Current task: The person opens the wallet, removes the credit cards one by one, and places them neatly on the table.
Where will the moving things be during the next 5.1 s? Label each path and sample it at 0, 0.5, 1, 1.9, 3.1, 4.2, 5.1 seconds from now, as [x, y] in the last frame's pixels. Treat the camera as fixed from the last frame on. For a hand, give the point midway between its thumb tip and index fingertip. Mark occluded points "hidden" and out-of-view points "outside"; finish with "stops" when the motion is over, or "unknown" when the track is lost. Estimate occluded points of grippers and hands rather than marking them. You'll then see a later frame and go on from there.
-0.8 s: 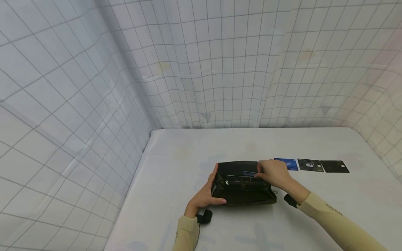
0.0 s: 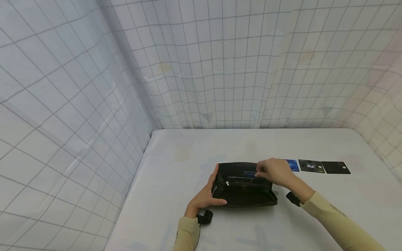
blue card with silver stripe: [252, 174] [252, 174] [253, 174] [253, 174] [256, 171] [270, 164] [290, 165]
right hand: [251, 176] [253, 176] [253, 175] [255, 174] [260, 176] [274, 164] [294, 165]

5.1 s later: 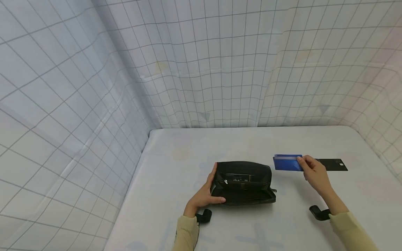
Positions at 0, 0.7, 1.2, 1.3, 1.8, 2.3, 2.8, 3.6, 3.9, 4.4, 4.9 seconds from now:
blue card with silver stripe: [288, 162] [289, 170] [288, 174] [288, 174] stops
right hand: [292, 163] [292, 168] [290, 170] [291, 171] [291, 175] [291, 177] [292, 177] [294, 179] [294, 179] [294, 180] [289, 176]

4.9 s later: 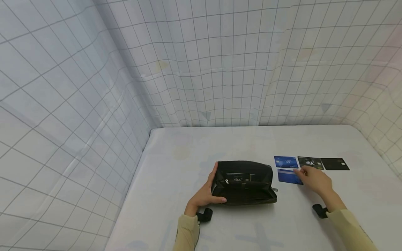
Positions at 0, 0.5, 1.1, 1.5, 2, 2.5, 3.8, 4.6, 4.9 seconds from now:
black VIP card: [239, 178] [239, 178] [239, 178] [238, 180] [238, 180] [238, 180] [235, 172] stops
right hand: [290, 175] [271, 166] [245, 177] [242, 177] [239, 176] [239, 178] [240, 173] stops

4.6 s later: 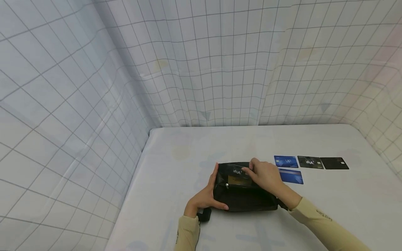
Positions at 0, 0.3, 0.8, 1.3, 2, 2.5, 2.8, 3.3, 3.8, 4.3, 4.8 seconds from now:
black VIP card: [236, 171] [237, 171] [237, 171] [239, 171] [243, 172] [250, 172] [255, 171] [268, 169] [286, 164] [299, 165] [310, 168]
right hand: [241, 171] [240, 171] [240, 170] [241, 170] [245, 170] [251, 169] [258, 167] [271, 166] [289, 163] [302, 163] [314, 168]

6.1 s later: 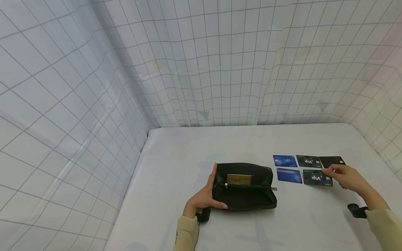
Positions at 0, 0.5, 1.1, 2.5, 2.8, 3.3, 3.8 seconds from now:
right hand: [320, 174] [317, 174] [315, 173] [320, 174] [320, 175] [320, 175] [312, 167]

